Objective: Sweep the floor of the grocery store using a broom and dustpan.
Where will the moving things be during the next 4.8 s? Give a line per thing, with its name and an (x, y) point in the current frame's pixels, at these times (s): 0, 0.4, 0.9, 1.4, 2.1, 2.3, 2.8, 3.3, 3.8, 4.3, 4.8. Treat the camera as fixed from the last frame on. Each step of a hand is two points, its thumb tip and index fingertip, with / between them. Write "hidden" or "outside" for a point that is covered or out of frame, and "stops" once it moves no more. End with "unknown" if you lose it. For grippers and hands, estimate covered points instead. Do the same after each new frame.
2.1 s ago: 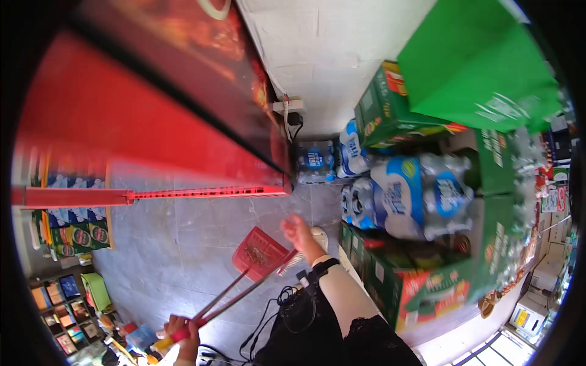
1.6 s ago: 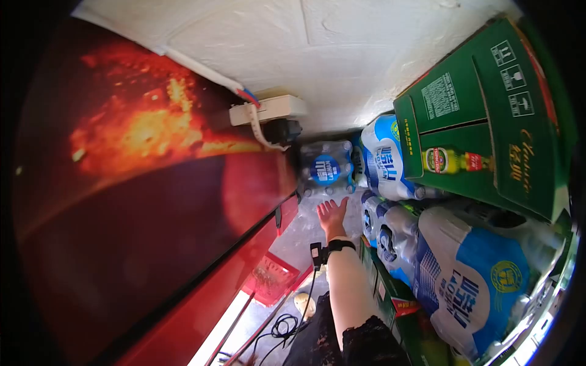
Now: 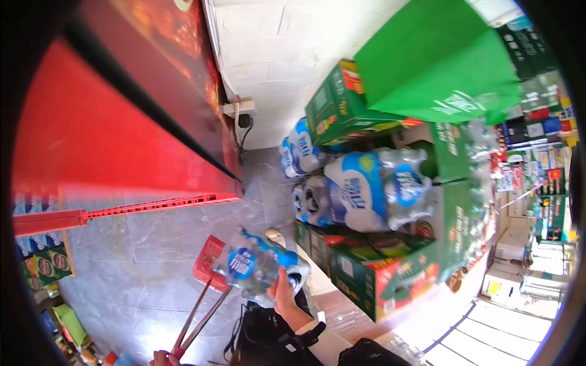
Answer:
red long-handled dustpan: (211, 265) (184, 335) (216, 342) (231, 301) (201, 338) (185, 361) outside (218, 351) (234, 334) (234, 336) (230, 343)
red broom with yellow-tipped handle: (209, 316) outside (215, 362) (217, 348) (203, 359) outside outside (267, 306) (281, 279) (300, 297) (300, 306)
shrink-wrapped pack of water bottles with blue label: (259, 267) outside (453, 315) (479, 189) (460, 177) stops
left hand: (168, 359)/(165, 364) outside outside (180, 362)/outside (175, 364)/outside outside outside outside outside outside outside
right hand: (284, 264)/(278, 282) outside unknown

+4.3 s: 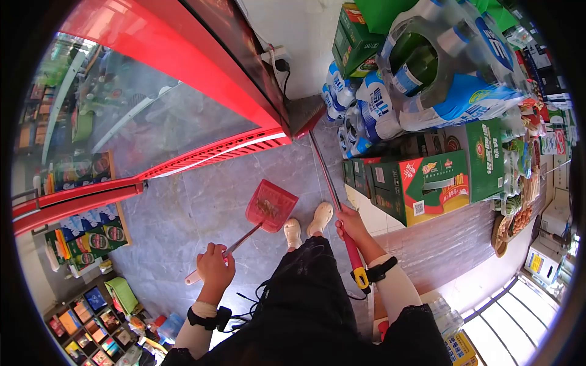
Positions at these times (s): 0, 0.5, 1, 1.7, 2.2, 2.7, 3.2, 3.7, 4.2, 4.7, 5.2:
red long-handled dustpan: (270, 207) (266, 214) (258, 222) (235, 237) (214, 251) (207, 261) (205, 265) (198, 273) (195, 286) (210, 317) (206, 335)
red broom with yellow-tipped handle: (327, 177) (328, 185) (320, 185) (321, 204) (313, 238) (291, 236) (301, 254) (276, 273) (252, 294) (303, 308) (264, 331)
left hand: (228, 253)/(225, 249) (228, 260)/(224, 257) (224, 267)/(220, 265) (215, 272)/(213, 272) (207, 281)/(205, 281) (207, 287)/(205, 287) (204, 301)/(199, 296) (200, 298)/(197, 295) (196, 301)/(195, 297) (197, 330)/(195, 328) (200, 341)/(197, 339)
right hand: (336, 206)/(334, 207) (340, 214)/(338, 213) (326, 206)/(326, 207) (331, 238)/(331, 217) (332, 274)/(329, 254) (315, 271)/(307, 252) (314, 290)/(314, 272) (301, 313)/(302, 290) (274, 321)/(271, 306) (306, 324)/(306, 321) (287, 353)/(284, 341)

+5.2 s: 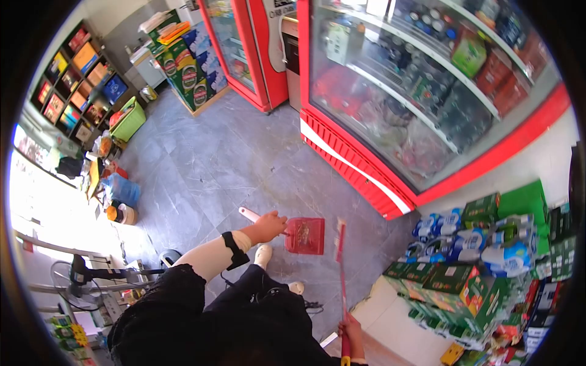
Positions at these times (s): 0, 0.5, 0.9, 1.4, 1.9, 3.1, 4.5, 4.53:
red long-handled dustpan: (303, 235) (246, 203) (202, 171) (184, 134) (196, 95) (214, 78) (203, 79) (203, 79)
red broom with yellow-tipped handle: (342, 285) (285, 250) (260, 202) (229, 119) (254, 75) (254, 80) (236, 91) (232, 93)
left hand: (277, 232)/(279, 227) (229, 208)/(232, 205) (187, 184)/(188, 180) (162, 153)/(161, 148) (167, 109)/(167, 106) (184, 90)/(184, 87) stops
right hand: (341, 320)/(344, 307) (288, 275)/(289, 269) (256, 241)/(264, 230) (230, 136)/(230, 135) (246, 84)/(249, 85) (250, 90)/(255, 88) (232, 97)/(239, 97) (229, 100)/(236, 99)

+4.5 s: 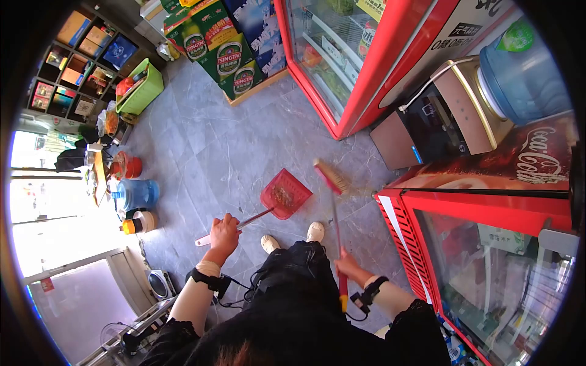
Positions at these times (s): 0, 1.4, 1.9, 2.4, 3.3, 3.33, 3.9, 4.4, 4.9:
red long-handled dustpan: (285, 195) (344, 286) (370, 349) outside (355, 287) stops
red broom with yellow-tipped handle: (335, 224) (364, 339) outside outside (371, 359) (373, 357) (381, 339) (371, 329) (367, 327)
left hand: (239, 230)/(237, 223) (314, 273)/(319, 270) unknown
right hand: (334, 259)/(340, 242) (348, 350)/(347, 351) unknown

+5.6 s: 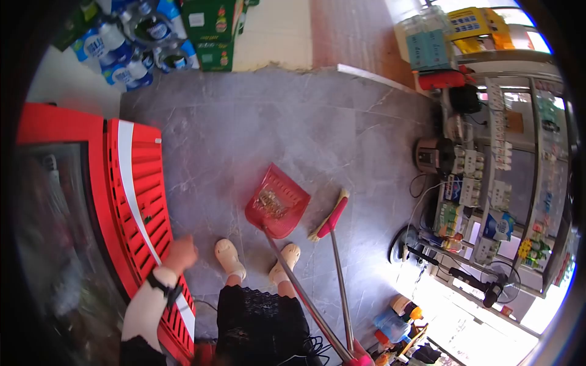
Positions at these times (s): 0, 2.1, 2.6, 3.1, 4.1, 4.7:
red long-handled dustpan: (277, 204) (403, 101) (421, 15) outside outside outside
red broom with yellow-tipped handle: (341, 282) (531, 235) (535, 108) (511, 26) hidden hidden
left hand: (194, 246)/(188, 238) (564, 124)/(557, 100) unknown
right hand: (352, 355)/(348, 343) (534, 231)/(529, 234) (540, 124)/(537, 128) (517, 36)/(515, 37) unknown

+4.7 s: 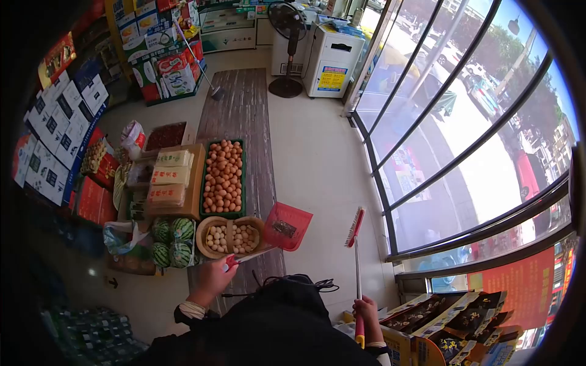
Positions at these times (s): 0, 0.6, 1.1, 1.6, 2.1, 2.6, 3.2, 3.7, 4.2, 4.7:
red long-handled dustpan: (286, 227) (281, 93) (252, 51) (239, 31) (226, 25) (223, 19) (223, 16) (220, 18) (215, 18) (211, 15)
red broom with yellow-tipped handle: (358, 273) (340, 117) (298, 68) (271, 46) (250, 33) (246, 23) (249, 20) (248, 19) (230, 24) (219, 16)
left hand: (236, 263)/(232, 253) (257, 114)/(252, 113) (240, 60)/(237, 61) (233, 37)/(231, 38) (223, 29)/(220, 30) (214, 22)/(213, 22) (217, 17)/(215, 17) (215, 19)/(214, 19) (215, 17)/(214, 18) (212, 14)/(211, 15)
right hand: (356, 297)/(356, 297) (347, 131)/(347, 131) (305, 73)/(306, 75) (277, 47)/(277, 48) (256, 33)/(256, 33) (247, 24)/(247, 24) (250, 20)/(250, 20) (249, 19)/(248, 19) (234, 22)/(234, 24) (224, 14)/(223, 16)

